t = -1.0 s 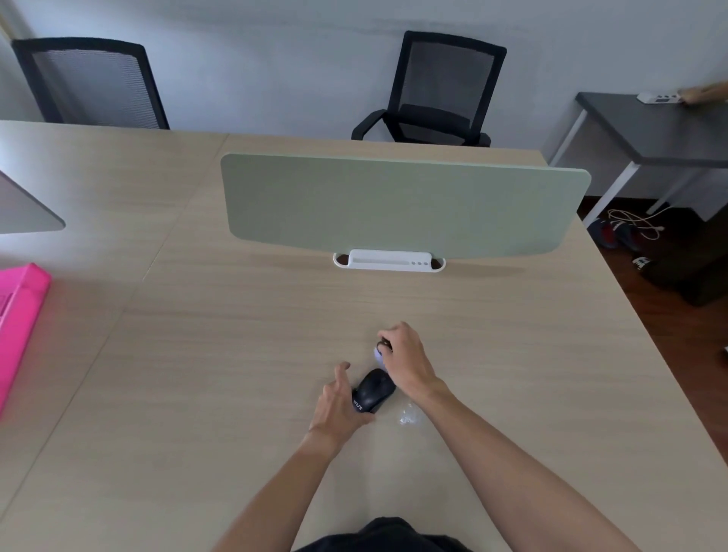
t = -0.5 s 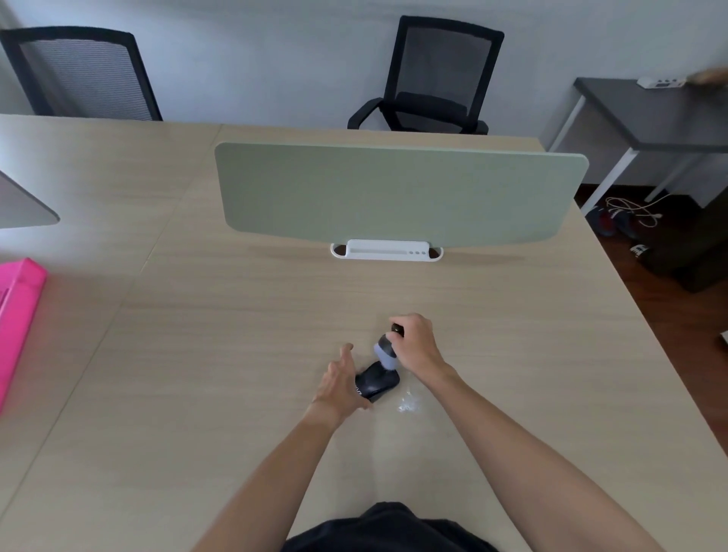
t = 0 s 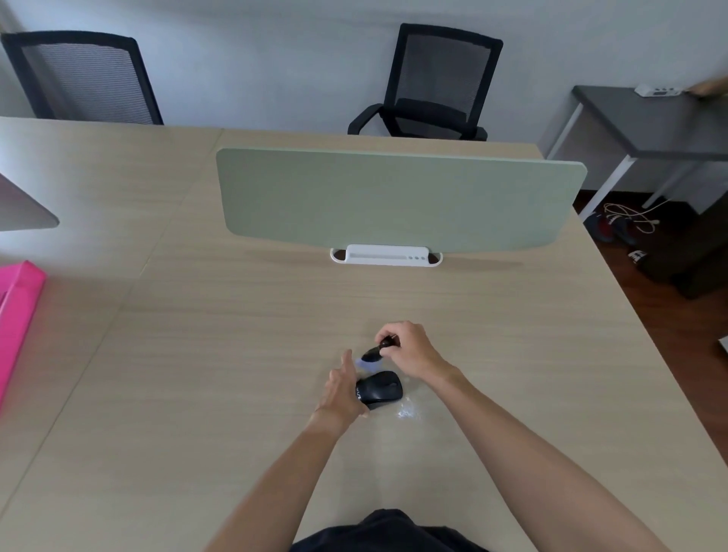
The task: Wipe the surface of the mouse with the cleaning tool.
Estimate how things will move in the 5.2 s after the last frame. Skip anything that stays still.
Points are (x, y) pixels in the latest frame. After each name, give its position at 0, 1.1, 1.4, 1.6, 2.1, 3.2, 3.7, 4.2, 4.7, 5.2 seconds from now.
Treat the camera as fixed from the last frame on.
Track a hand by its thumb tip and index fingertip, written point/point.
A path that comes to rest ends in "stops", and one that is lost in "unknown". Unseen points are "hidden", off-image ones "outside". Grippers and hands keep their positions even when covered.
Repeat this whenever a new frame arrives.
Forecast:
black computer mouse: (379, 389) (375, 382) (374, 382) (374, 380) (375, 381) (367, 373) (365, 382) (364, 384) (363, 387) (359, 389)
small black cleaning brush with pale bristles: (375, 354) (405, 383) (397, 380) (403, 363) (405, 362) (395, 382) (390, 367) (386, 369) (371, 382) (373, 368)
left hand: (369, 416)/(350, 353) (364, 408)/(358, 384) (361, 406)/(356, 384) (358, 403)/(355, 375) (354, 405)/(364, 368) (363, 405)/(366, 366) (345, 389)/(355, 360) (354, 398)/(360, 362) (358, 400)/(357, 365) (356, 398)/(348, 361)
right hand: (390, 352)/(380, 348) (402, 384)/(411, 391) (421, 383)/(398, 376) (426, 373)/(421, 378) (420, 371)/(423, 379) (418, 383)/(411, 385) (405, 375)/(401, 381) (402, 385)/(383, 384) (393, 397)/(371, 404) (396, 381)/(377, 366)

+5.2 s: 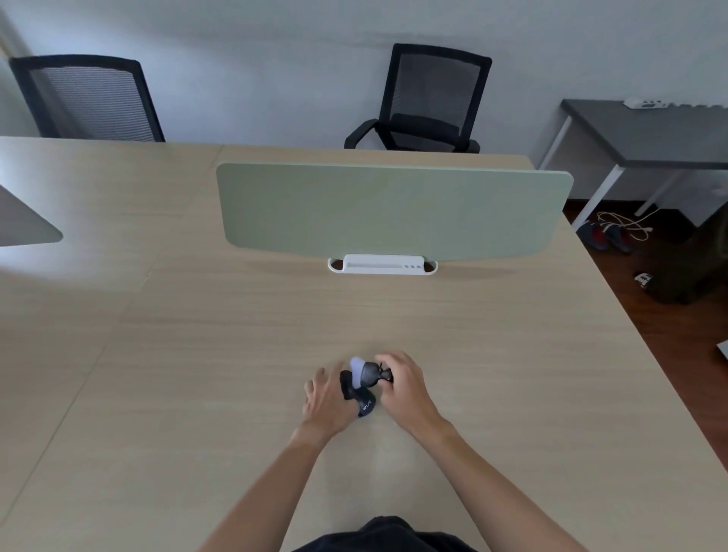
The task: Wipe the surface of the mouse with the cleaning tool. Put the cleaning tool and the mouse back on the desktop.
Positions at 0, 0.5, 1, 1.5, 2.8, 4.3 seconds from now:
small black cleaning brush with pale bristles: (370, 373) (374, 368) (375, 377) (372, 368) (383, 405) (445, 373)
left hand: (354, 404)/(346, 367) (360, 408)/(320, 367) (356, 412)/(317, 376) (349, 414)/(318, 372) (354, 425)/(344, 383) (310, 526)/(309, 513)
right hand: (393, 386)/(374, 372) (395, 364)/(382, 356) (395, 370)/(379, 370) (394, 364)/(377, 365) (405, 411)/(389, 407) (466, 378)/(449, 381)

